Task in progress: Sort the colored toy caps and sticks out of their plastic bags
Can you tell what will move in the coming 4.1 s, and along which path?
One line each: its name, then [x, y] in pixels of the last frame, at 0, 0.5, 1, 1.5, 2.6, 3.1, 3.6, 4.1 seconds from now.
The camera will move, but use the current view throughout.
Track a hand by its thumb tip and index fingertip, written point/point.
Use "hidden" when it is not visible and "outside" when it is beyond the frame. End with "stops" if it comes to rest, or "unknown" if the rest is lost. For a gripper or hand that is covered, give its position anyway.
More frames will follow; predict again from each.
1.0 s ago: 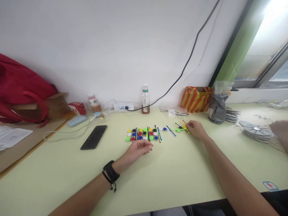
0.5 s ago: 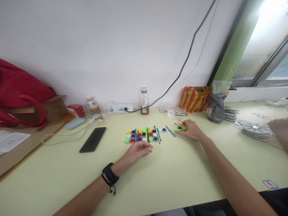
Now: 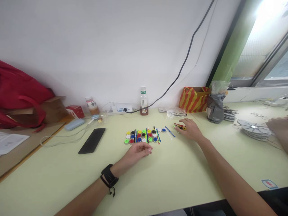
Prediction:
white toy cap: hidden hidden hidden hidden [167, 160] [158, 160] [154, 161] [153, 147]
white toy stick: hidden hidden hidden [172, 132] [161, 145] [158, 153] [162, 149] [155, 147]
left hand: [153, 151]/[152, 151] [154, 151]/[153, 151] [154, 151]/[153, 151] [154, 151]/[153, 152] [157, 164]/[158, 153] [158, 164]/[160, 159] [157, 167]/[157, 161] [156, 163]/[156, 144]
right hand: [177, 128]/[179, 124] [170, 133]/[168, 135] [171, 127]/[171, 129] [169, 130]/[165, 131] [164, 145]/[168, 149] [160, 155]/[161, 160] [160, 149]/[159, 150] [157, 150]/[159, 147]

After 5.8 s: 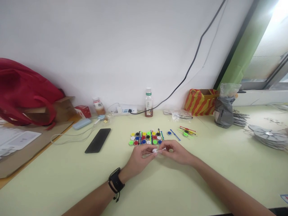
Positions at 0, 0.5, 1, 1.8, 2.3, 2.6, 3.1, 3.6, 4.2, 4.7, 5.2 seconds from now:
left hand: [158, 154]/[158, 150] [158, 156]/[157, 154] [157, 154]/[155, 151] [155, 151]/[154, 147] [155, 150]/[154, 145] [155, 151]/[154, 147] [156, 152]/[155, 149] [155, 148]/[153, 146] [155, 150]/[154, 147] [154, 147]/[153, 145] [155, 150]/[155, 148]
right hand: [159, 152]/[159, 154] [159, 154]/[161, 155] [161, 146]/[158, 140] [162, 144]/[158, 140] [160, 151]/[155, 136] [162, 150]/[159, 132] [158, 154]/[159, 152] [161, 152]/[157, 140] [159, 154]/[156, 151] [161, 152]/[157, 150] [158, 153]/[156, 153]

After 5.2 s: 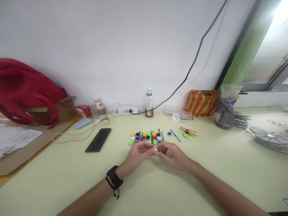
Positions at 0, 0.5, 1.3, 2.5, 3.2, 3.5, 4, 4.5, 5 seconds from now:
white toy cap: [156, 149] [158, 145] hidden hidden hidden hidden hidden [183, 136] [183, 136]
white toy stick: [157, 153] [158, 144] [180, 137] hidden hidden hidden hidden [185, 137] [185, 137]
blue toy cap: [169, 133] [169, 133] [169, 133] [169, 133] [169, 133] [169, 133] [169, 133] [166, 160] [154, 156]
blue toy stick: [176, 136] [176, 136] [176, 136] [174, 133] [176, 137] [177, 133] [176, 135] [173, 155] [162, 155]
left hand: [155, 151]/[154, 148] [156, 150]/[155, 146] [157, 153]/[156, 153] [158, 155]/[157, 155] [158, 155]/[156, 156] [158, 156]/[157, 157] [158, 157]/[157, 158] [161, 166]/[161, 156] [159, 159]/[157, 156]
right hand: [158, 154]/[156, 154] [160, 146]/[158, 146] [186, 141]/[188, 145] [178, 134]/[177, 136] [179, 137]/[178, 140] [179, 134]/[178, 136] [178, 135]/[176, 137] [174, 153]/[177, 157] [164, 156]/[165, 158]

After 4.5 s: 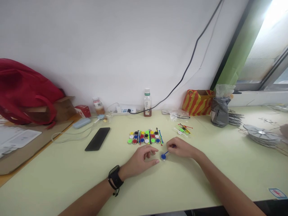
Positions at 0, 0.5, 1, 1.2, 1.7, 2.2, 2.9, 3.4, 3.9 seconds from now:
blue toy cap: [163, 157] [151, 153] [153, 150] [153, 150] [152, 148] [152, 148] [155, 150] [153, 146] [154, 147]
blue toy stick: [169, 151] [158, 150] [159, 147] [159, 147] [151, 148] [150, 149] [155, 152] stops
left hand: [159, 162]/[159, 153] [157, 156]/[155, 153] [158, 159]/[157, 148] [157, 155]/[158, 148] [156, 151]/[157, 146] [154, 151]/[156, 146] [156, 152]/[157, 150] [153, 148]/[152, 144] [155, 151]/[154, 147]
right hand: [171, 150]/[174, 154] [162, 152]/[162, 155] [161, 148]/[160, 148] [159, 149]/[157, 149] [156, 150]/[158, 150] [157, 149]/[158, 150] [159, 145]/[158, 143] [160, 145]/[157, 146] [156, 148]/[157, 150]

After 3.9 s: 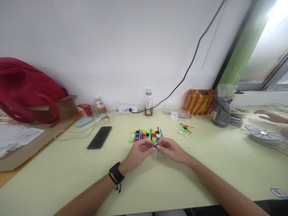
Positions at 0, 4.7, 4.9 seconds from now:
blue toy cap: [156, 146] [174, 134] [174, 134]
blue toy stick: [157, 150] [173, 134] [173, 134]
clear plastic bag: [180, 115] [182, 115] [187, 110]
left hand: [156, 150]/[155, 146] [149, 104]/[141, 114] [146, 108]/[141, 113]
right hand: [157, 147]/[158, 148] [185, 117]/[188, 115] [194, 110]/[195, 107]

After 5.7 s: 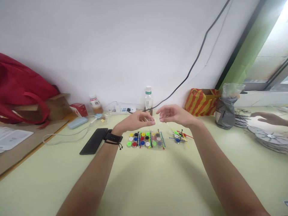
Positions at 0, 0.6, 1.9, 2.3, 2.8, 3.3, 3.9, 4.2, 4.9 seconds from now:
clear plastic bag: [158, 128] [155, 124] [155, 120] [154, 121] [151, 131] [150, 138] [147, 130] [148, 129] [149, 127]
green toy cap with stick: [178, 133] [178, 133] [178, 133] [178, 133] [178, 133] [178, 133] [178, 133] [178, 133] [172, 112]
left hand: [156, 125]/[155, 124] [146, 119]/[146, 119] [143, 108]/[146, 111] [144, 109]/[154, 115] [150, 120]/[161, 124] [161, 146]/[169, 132] [150, 127]/[152, 126] [149, 123]/[153, 124] [150, 125]/[154, 122]
right hand: [162, 122]/[157, 115] [168, 131]/[158, 120] [169, 107]/[161, 113] [173, 105]/[151, 120] [167, 145]/[144, 137] [174, 162]/[148, 144] [177, 118]/[178, 122] [173, 131]/[172, 129] [175, 108]/[177, 107]

